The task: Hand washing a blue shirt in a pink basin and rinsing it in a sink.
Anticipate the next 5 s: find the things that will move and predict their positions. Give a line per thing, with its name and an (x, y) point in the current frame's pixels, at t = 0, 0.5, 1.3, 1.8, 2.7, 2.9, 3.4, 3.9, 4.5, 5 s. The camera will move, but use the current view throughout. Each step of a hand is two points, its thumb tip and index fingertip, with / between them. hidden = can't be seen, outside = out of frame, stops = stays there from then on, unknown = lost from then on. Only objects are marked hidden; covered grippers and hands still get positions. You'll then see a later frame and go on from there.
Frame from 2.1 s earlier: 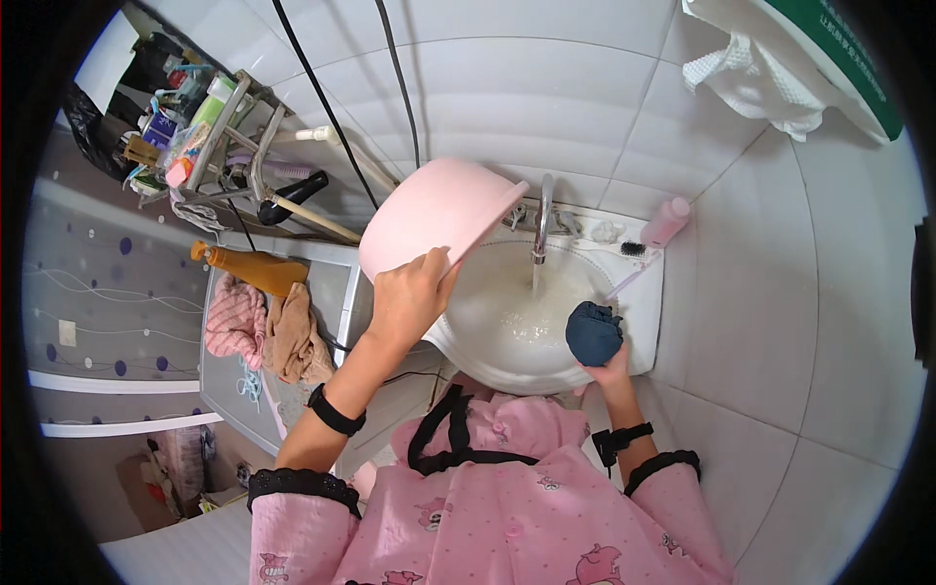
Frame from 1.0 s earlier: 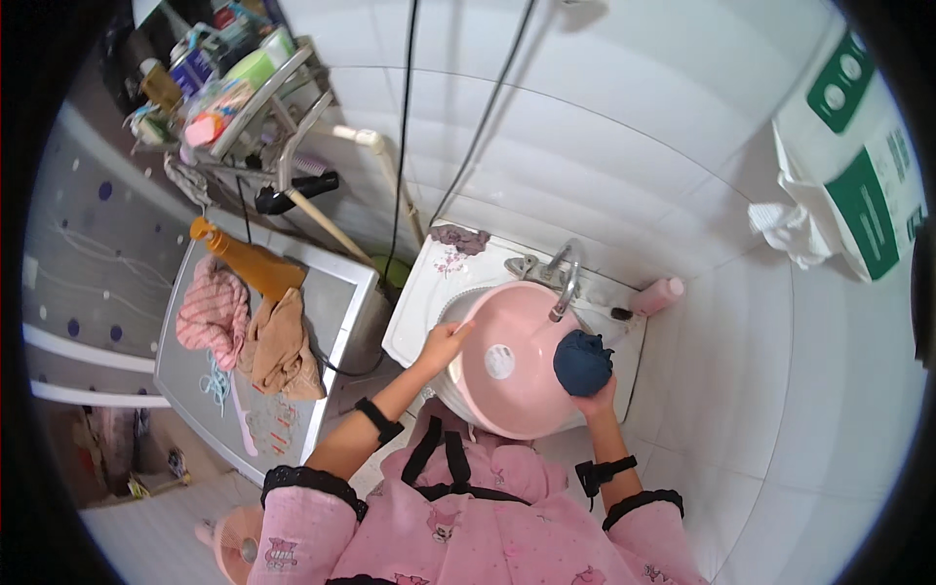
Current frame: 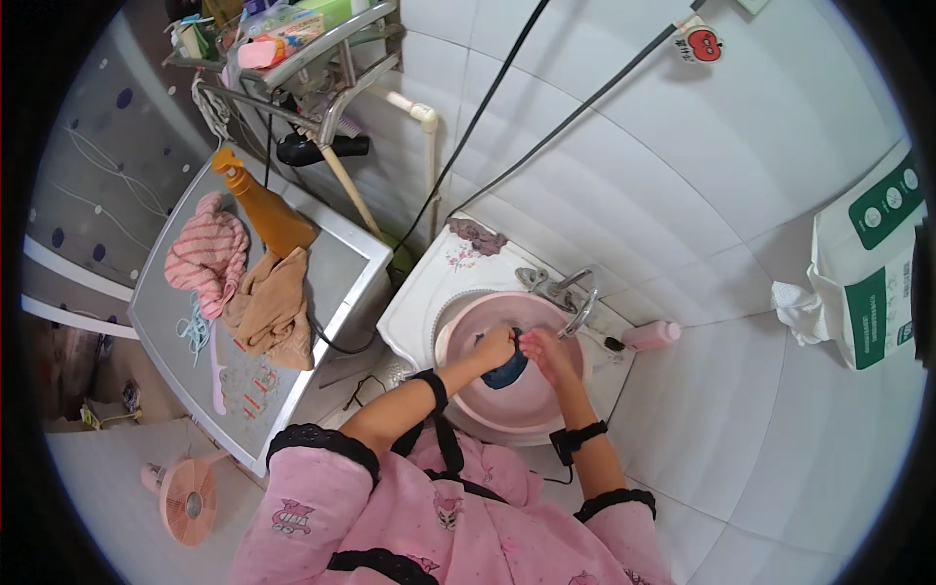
dark blue shirt: (506, 366) (507, 350) (515, 354) (533, 359) (517, 364) (509, 361) (522, 358) (516, 343) (505, 355) (504, 369)
left hand: (512, 336)/(512, 326) (570, 349)/(568, 338) (511, 359)/(509, 328) (504, 357)/(512, 351) (526, 339)/(524, 328) (547, 338)/(544, 327) (522, 326)/(519, 322) (490, 341)/(491, 334) (491, 354)/(500, 337) (508, 335)/(511, 325)
right hand: (538, 329)/(531, 334) (532, 377)/(538, 375) (524, 354)/(526, 344) (570, 358)/(574, 352) (538, 370)/(550, 359) (525, 352)/(538, 339) (558, 367)/(561, 359) (499, 364)/(513, 350) (519, 355)/(516, 354) (554, 360)/(563, 349)

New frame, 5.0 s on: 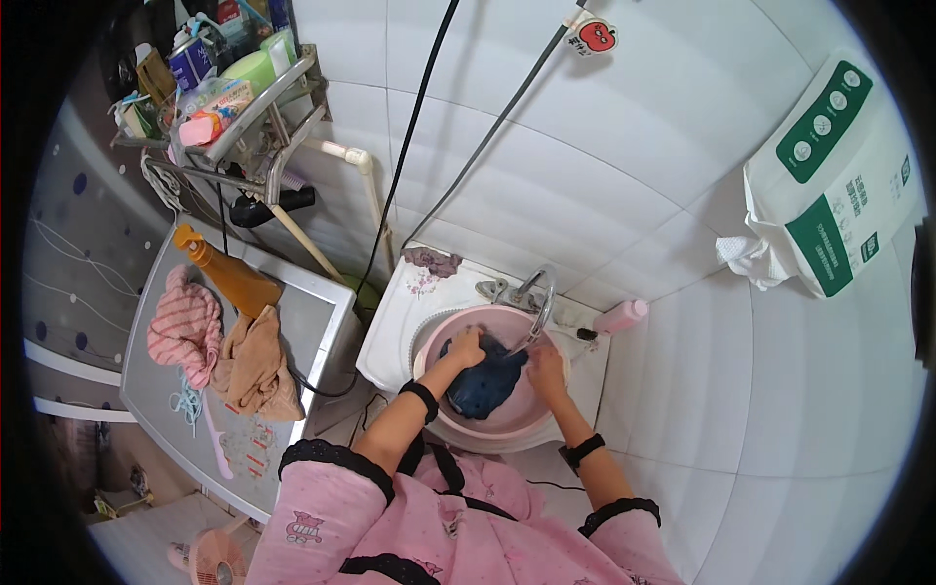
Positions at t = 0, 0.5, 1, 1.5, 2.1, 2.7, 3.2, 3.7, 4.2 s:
dark blue shirt: (486, 380) (483, 369) (498, 362) (479, 351) (485, 347) (497, 345) (494, 357) (502, 356) (486, 358)
left hand: (481, 348)/(482, 338) (443, 365)/(448, 360) (492, 381)/(499, 357) (541, 353)/(534, 343) (519, 335)/(514, 329) (563, 351)/(564, 342) (487, 369)/(490, 336) (508, 357)/(507, 344) (502, 377)/(502, 364)
right hand: (530, 361)/(536, 349) (492, 395)/(491, 373) (527, 369)/(523, 358) (517, 359)/(520, 346) (531, 314)/(522, 318) (545, 331)/(538, 335) (506, 334)/(502, 336) (540, 380)/(559, 359) (497, 387)/(513, 364)

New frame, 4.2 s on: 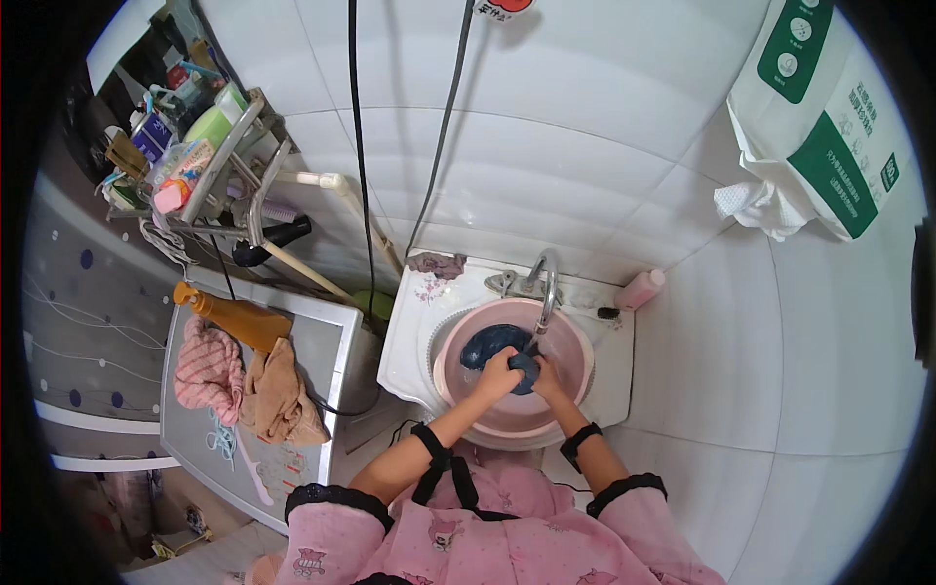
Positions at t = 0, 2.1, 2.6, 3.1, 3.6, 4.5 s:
dark blue shirt: (502, 354) (485, 377) (487, 337) (481, 342) (491, 374) (489, 373)
left hand: (518, 372)/(516, 358) (487, 364)/(491, 353) (468, 309)/(492, 312) (471, 335)/(464, 323) (489, 373)/(498, 356) (470, 342)/(463, 335)
right hand: (520, 380)/(534, 355) (495, 375)/(512, 348) (483, 379)/(496, 360) (501, 387)/(503, 368) stops

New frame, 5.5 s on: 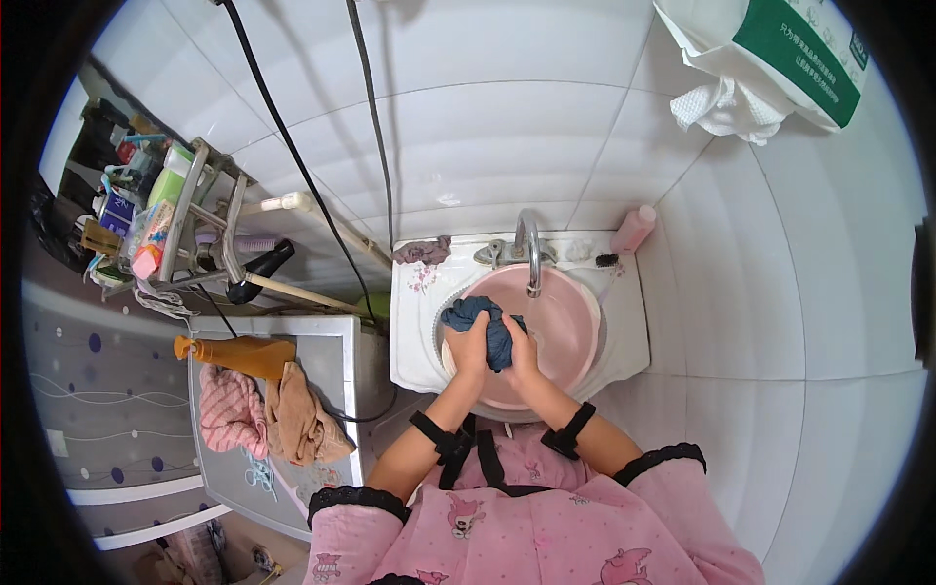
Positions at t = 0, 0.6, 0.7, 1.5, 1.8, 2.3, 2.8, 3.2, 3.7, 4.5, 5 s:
dark blue shirt: (486, 328) (494, 329) (490, 329) (474, 319) (479, 324) (461, 331) (472, 320) (492, 321) (500, 339) (453, 343) (439, 357)
left hand: (483, 316)/(473, 309) (497, 326)/(484, 303) (494, 326)/(480, 302) (476, 297)/(470, 294) (488, 313)/(486, 298) (456, 306)/(458, 302) (450, 300)/(464, 295) (490, 318)/(494, 300) (492, 337)/(508, 319) (416, 310)/(437, 309) (400, 331)/(420, 328)
right hand: (507, 319)/(501, 318) (505, 322)/(486, 326) (505, 324)/(487, 327) (483, 317)/(483, 318) (499, 311)/(487, 312) (476, 320)/(470, 317) (489, 302)/(494, 292) (503, 306)/(488, 317) (498, 324)/(494, 343) (555, 292)/(549, 289) (550, 275)/(552, 263)

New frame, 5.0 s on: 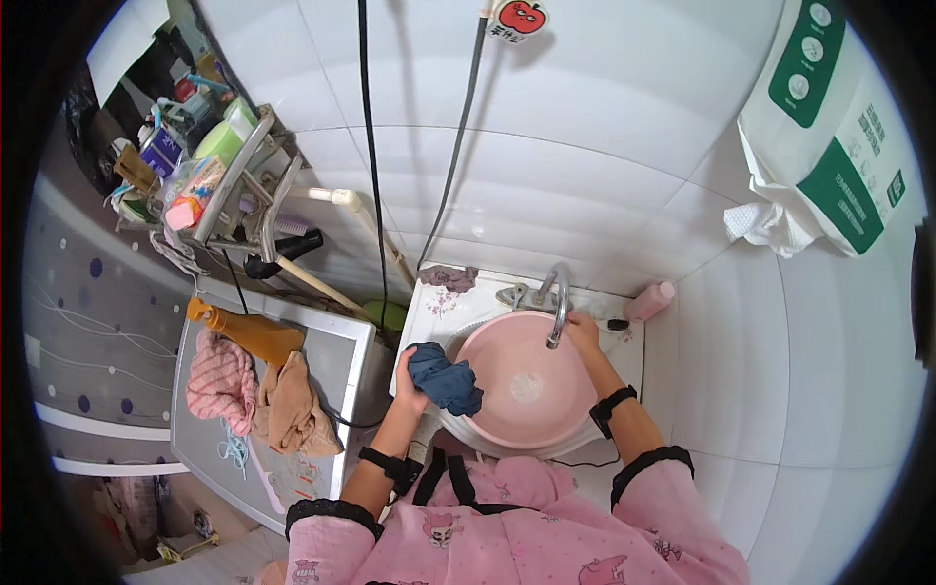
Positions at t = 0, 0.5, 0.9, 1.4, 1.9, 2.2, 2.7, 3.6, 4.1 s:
pink plastic basin: (526, 379) (530, 380) (538, 384) (591, 376) (631, 363) (635, 365) (592, 393) (597, 433) (532, 409)
dark blue shirt: (445, 380) (449, 378) (445, 375) (448, 368) (471, 366) (478, 365) (540, 370) (581, 415) (581, 415)
left hand: (414, 347)/(434, 349) (420, 344)/(440, 348) (419, 341)/(437, 345) (426, 333)/(443, 338) (455, 325)/(472, 334) (464, 325)/(481, 334) (522, 329)/(546, 341) (559, 318)/(562, 295) (472, 348)/(476, 336)
right hand: (564, 326)/(568, 315) (588, 366)/(590, 357) (596, 376)/(601, 367) (636, 401)/(642, 398) (653, 420)/(653, 424) (652, 424)/(652, 432) (651, 415)/(656, 404) (633, 487)/(644, 472) (595, 440)/(600, 419)

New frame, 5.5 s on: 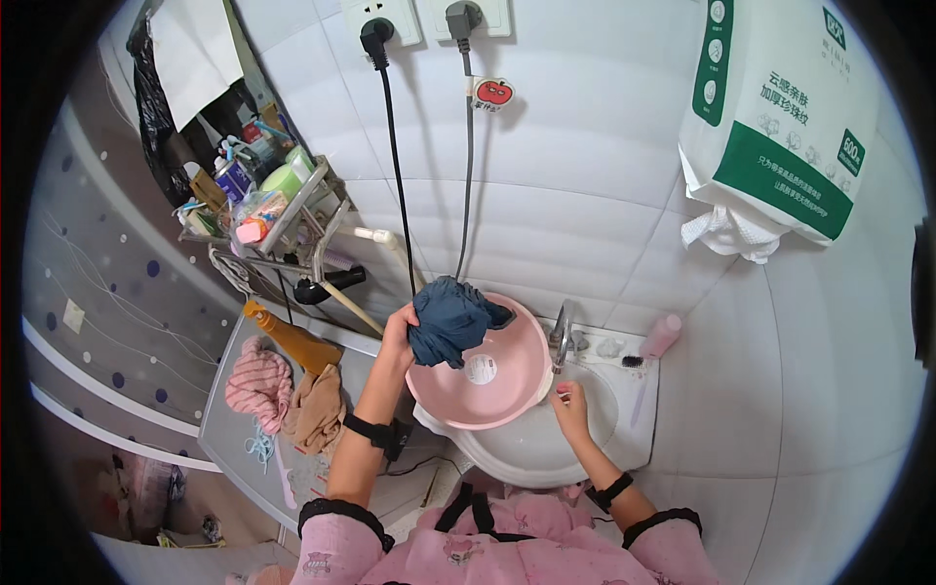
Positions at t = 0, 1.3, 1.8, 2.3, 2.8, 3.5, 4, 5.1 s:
dark blue shirt: (452, 319) outside outside outside outside outside outside (779, 564)
left hand: (420, 321)/(438, 297) (547, 560)/(552, 556) outside outside outside outside outside (806, 559)/(797, 569)
right hand: (553, 394)/(560, 386) outside outside outside unknown

